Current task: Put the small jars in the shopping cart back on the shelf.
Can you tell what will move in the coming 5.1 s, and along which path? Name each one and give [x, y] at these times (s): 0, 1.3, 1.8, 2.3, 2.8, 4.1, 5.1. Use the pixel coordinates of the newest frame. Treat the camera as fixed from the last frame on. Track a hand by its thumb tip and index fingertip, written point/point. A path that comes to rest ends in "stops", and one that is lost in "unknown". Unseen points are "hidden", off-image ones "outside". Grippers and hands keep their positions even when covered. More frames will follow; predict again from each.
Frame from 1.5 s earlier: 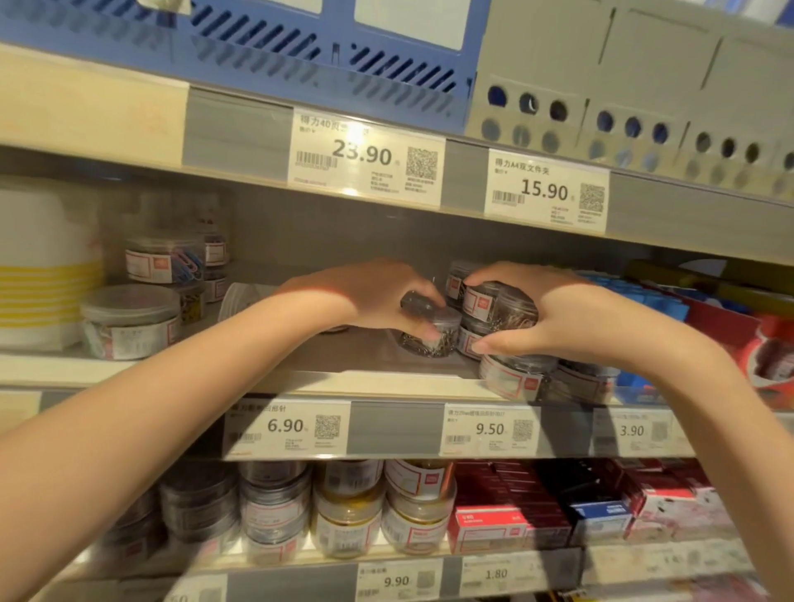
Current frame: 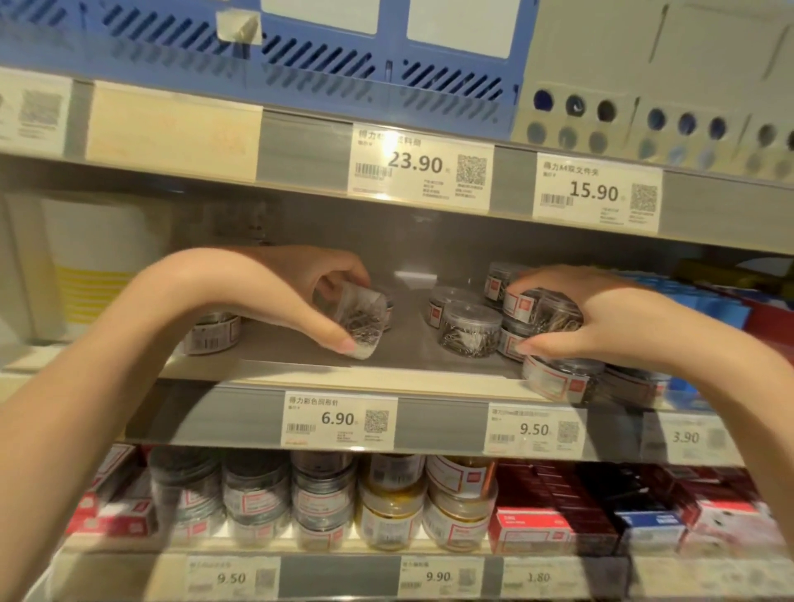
clear jar of silver clips: [357, 319] [481, 360] [495, 363] [490, 356] stops
clear jar of multicolored paper clips: [382, 308] [382, 308] [382, 308] [382, 308] [382, 308] [244, 275] [191, 275]
left hand: [369, 359]/[374, 304] [488, 390]/[527, 338] [498, 389]/[535, 331] [413, 350]/[434, 331] [324, 354]/[340, 346] [227, 356]/[256, 347] [220, 364]/[249, 366]
right hand: [511, 346]/[495, 280] [518, 369]/[489, 286] [512, 369]/[491, 295] [468, 309]/[458, 262] [377, 314]/[365, 275] [255, 294]/[241, 241] [192, 297]/[183, 240]

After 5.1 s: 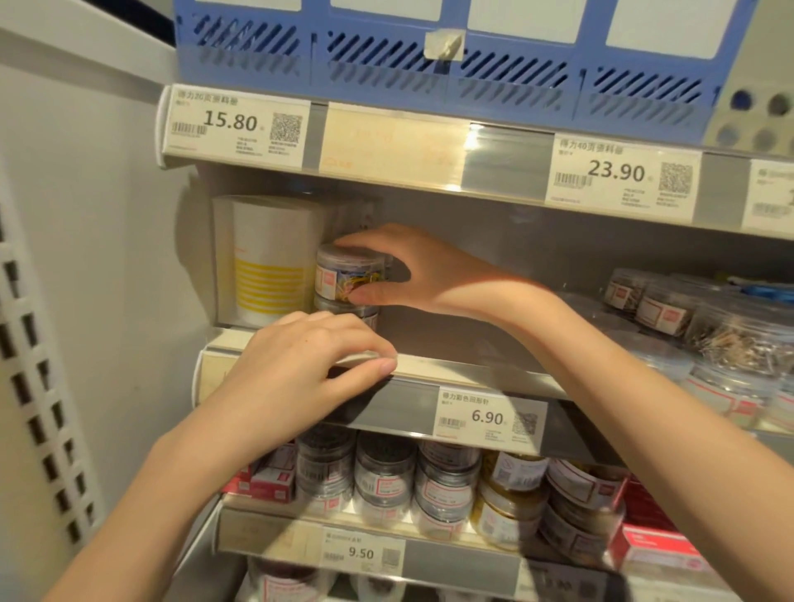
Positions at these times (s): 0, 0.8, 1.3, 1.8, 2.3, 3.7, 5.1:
left hand: [394, 357]/[398, 360] [430, 375]/[424, 340] [571, 443]/[561, 383] outside outside outside outside
right hand: [347, 293]/[334, 240] [451, 336]/[454, 274] [659, 460]/[654, 373] outside outside outside outside

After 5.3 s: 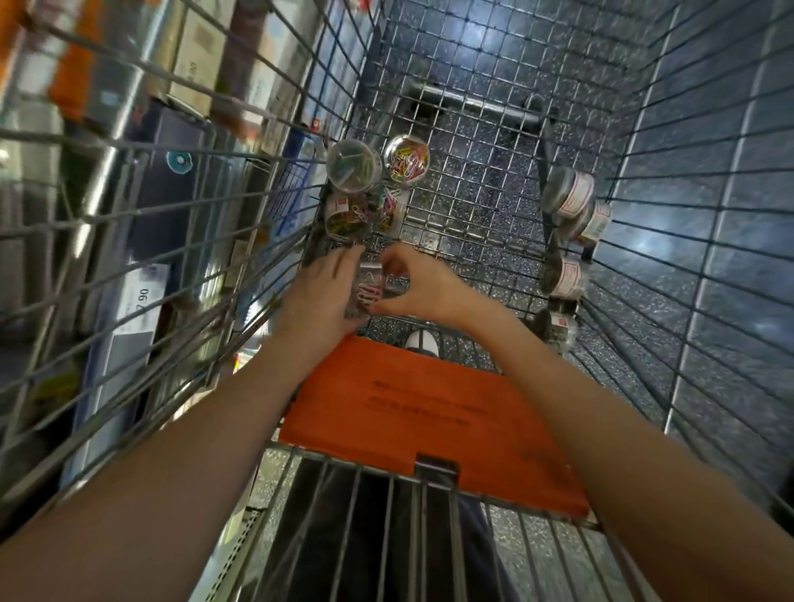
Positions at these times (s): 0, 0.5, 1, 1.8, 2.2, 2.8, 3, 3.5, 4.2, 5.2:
clear jar of pink striped paper clips: [367, 285] [359, 296] [359, 299] [357, 302] [366, 298] hidden hidden hidden hidden hidden
clear jar of multicolored paper clips: [391, 212] [391, 212] [391, 212] [399, 264] [397, 282] [386, 294] [382, 290] [383, 291] [383, 291] [440, 181]
clear jar of multicolored paper clips: [406, 159] [406, 159] [406, 159] [406, 159] [406, 159] [406, 159] [406, 159] [406, 159] [407, 180] [499, 103]
left hand: [363, 317]/[358, 241] [367, 324]/[365, 257] [389, 324]/[362, 288] [380, 319]/[361, 267] [388, 326]/[371, 245] [396, 326]/[379, 267] [394, 322]/[377, 264] [393, 323]/[374, 264] [392, 319]/[373, 263] [454, 276]/[421, 132]
right hand: [370, 309]/[376, 260] [375, 278]/[388, 235] [383, 242]/[400, 184] [391, 293]/[397, 245] [397, 308]/[391, 256] [388, 320]/[384, 255] [392, 309]/[390, 250] [414, 197]/[425, 140] [406, 205]/[406, 146] [478, 175]/[482, 42]

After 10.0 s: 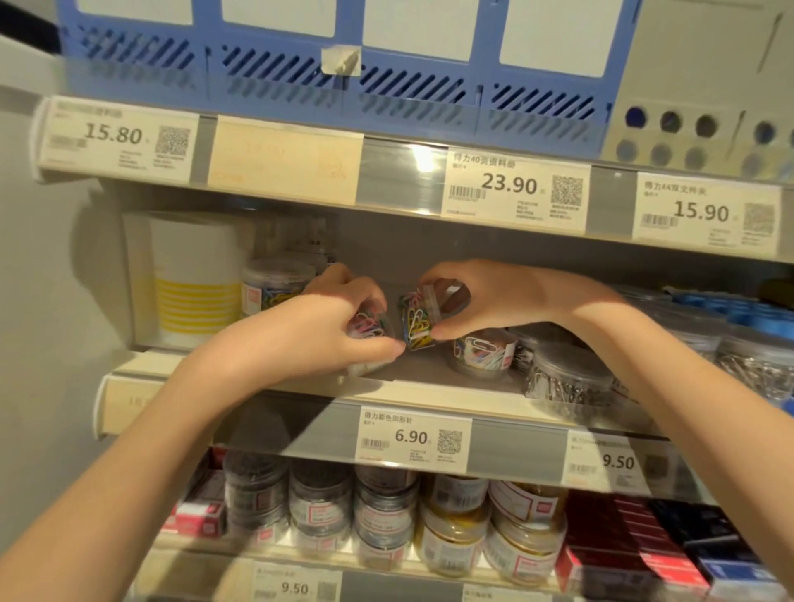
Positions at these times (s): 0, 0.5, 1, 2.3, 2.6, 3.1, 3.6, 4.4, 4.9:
clear jar of pink striped paper clips: [368, 335] [368, 334] [381, 333] [373, 339] [370, 333] [370, 333] [364, 330] [341, 316] [338, 312]
clear jar of multicolored paper clips: [419, 318] [423, 312] [423, 324] [377, 305] [367, 299] [359, 295] [355, 289] stops
left hand: [404, 348]/[394, 313] [407, 332]/[388, 291] [417, 349]/[416, 300] [363, 349]/[364, 353] [351, 344]/[344, 372] [346, 339]/[332, 379] [339, 334]/[337, 348] [344, 337]/[335, 370] [342, 339]/[334, 370]
right hand: [426, 336]/[412, 290] [419, 325]/[401, 289] [431, 320]/[411, 304] [399, 312]/[364, 293] [381, 316]/[353, 285] [376, 316]/[350, 280] [412, 336]/[372, 315] [388, 334]/[354, 296] [414, 320]/[386, 280]

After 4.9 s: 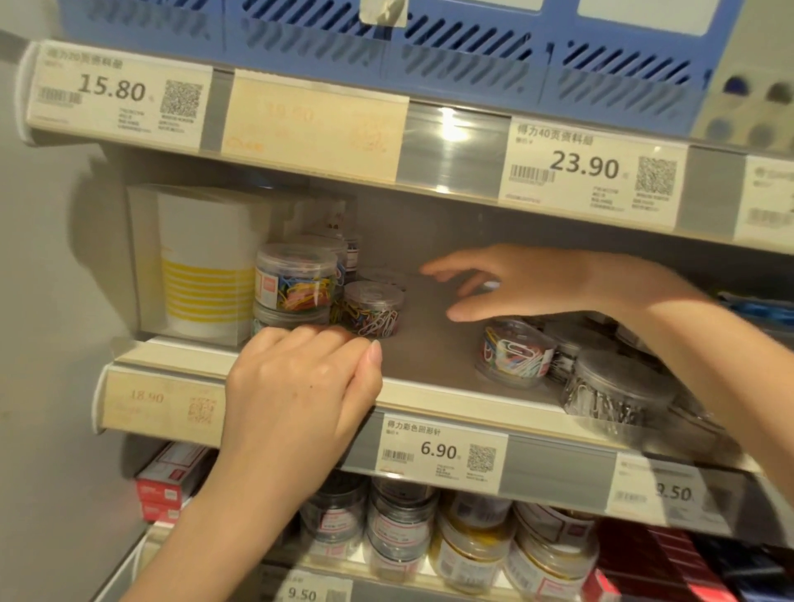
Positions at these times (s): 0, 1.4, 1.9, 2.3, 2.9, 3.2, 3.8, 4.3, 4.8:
clear jar of multicolored paper clips: [517, 351] [459, 337] [432, 350] [422, 350] [377, 340] [370, 338] [363, 332] stops
left hand: [368, 336]/[355, 368] [374, 351]/[365, 373] [353, 350]/[341, 375] [350, 349]/[334, 383] [352, 350]/[336, 388] [352, 353]/[338, 387] [352, 358]/[359, 370] [394, 394]/[407, 359] [662, 568]/[652, 486]
right hand: [443, 316]/[412, 271] [443, 361]/[406, 297] [419, 381]/[434, 322] [441, 374]/[414, 328] [405, 367]/[368, 317] [399, 368]/[362, 315] [395, 362]/[369, 296] [462, 387]/[452, 331] outside/[730, 480]

